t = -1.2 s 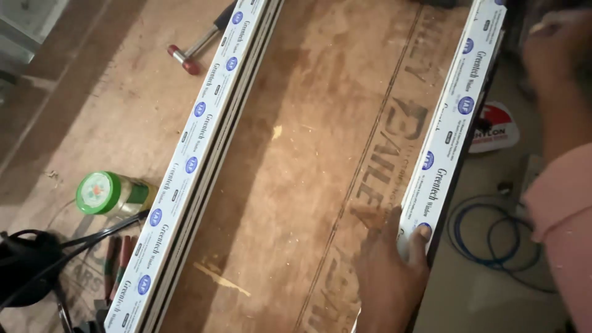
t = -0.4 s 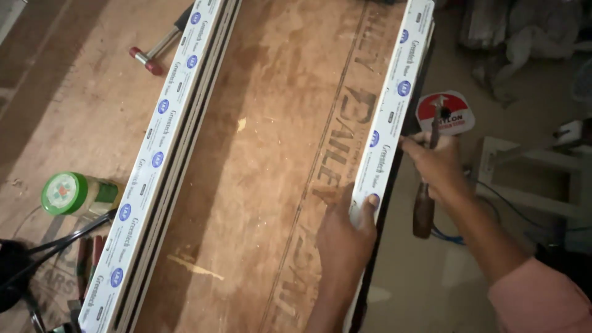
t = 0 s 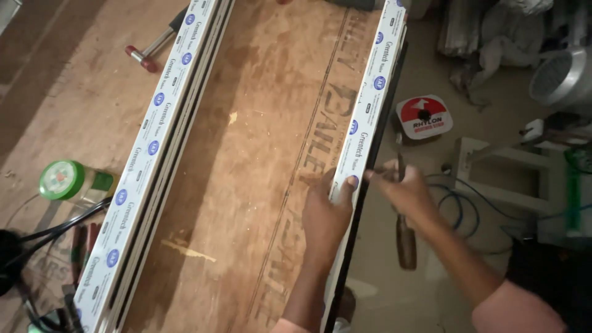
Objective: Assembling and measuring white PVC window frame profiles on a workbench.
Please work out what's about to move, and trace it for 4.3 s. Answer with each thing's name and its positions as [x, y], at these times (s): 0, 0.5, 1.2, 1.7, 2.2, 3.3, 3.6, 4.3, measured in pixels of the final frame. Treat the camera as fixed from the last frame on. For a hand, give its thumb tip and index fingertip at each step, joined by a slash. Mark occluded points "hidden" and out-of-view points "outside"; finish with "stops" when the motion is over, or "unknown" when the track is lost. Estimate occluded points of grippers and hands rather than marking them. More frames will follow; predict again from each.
white PVC frame profile: [350, 166] [351, 208] [336, 256] [332, 262] [333, 255] [288, 266] [294, 263] [292, 274]
white PVC frame profile with black gasket: hidden hidden hidden hidden hidden [350, 244] [344, 246] [346, 274]
wooden-handled chisel: [403, 211] [411, 246] hidden hidden hidden outside outside outside
black rubber gasket strip: [370, 166] [378, 214] hidden hidden hidden outside stops
left hand: [351, 179]/[340, 168] [354, 291]/[323, 235] outside/[288, 319] outside/[292, 322] outside/[295, 322] outside/[250, 332] outside/[264, 330] outside
right hand: [372, 173]/[376, 174] [382, 214]/[385, 208] unknown

